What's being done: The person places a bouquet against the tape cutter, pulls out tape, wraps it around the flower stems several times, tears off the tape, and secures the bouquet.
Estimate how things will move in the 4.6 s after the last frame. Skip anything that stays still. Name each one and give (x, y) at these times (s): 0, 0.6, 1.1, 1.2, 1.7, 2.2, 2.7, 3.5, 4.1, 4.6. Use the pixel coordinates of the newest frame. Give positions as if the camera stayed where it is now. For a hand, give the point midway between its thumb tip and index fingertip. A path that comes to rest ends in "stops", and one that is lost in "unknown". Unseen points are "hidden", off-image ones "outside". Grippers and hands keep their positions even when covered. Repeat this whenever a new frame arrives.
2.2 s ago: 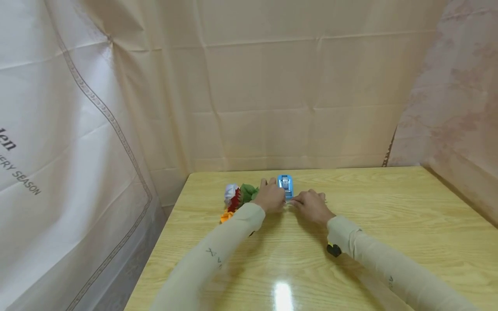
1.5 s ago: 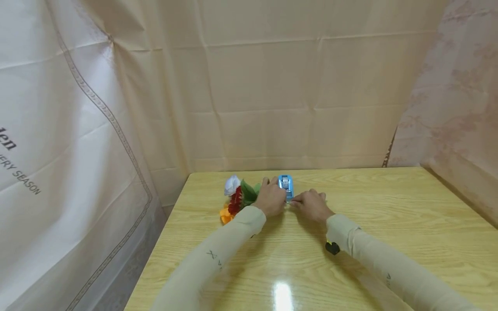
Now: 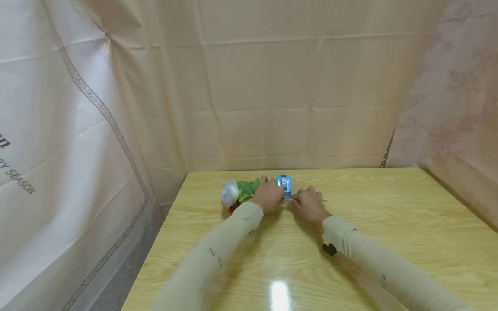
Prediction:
bouquet of artificial flowers: (247, 191) (247, 193) (245, 194) (244, 195) (242, 200) (243, 200) (244, 200) (245, 200) (246, 200) (250, 195)

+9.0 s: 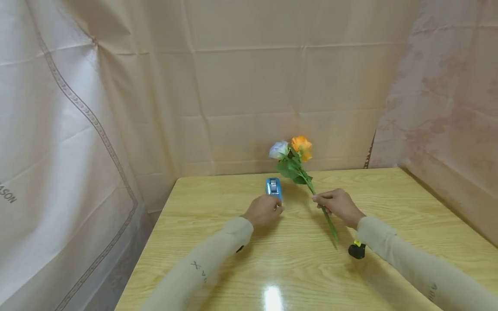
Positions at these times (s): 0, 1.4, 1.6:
bouquet of artificial flowers: (297, 168) (323, 170) (324, 171)
left hand: (283, 209) (308, 221) (309, 223)
right hand: (314, 198) (337, 202) (337, 202)

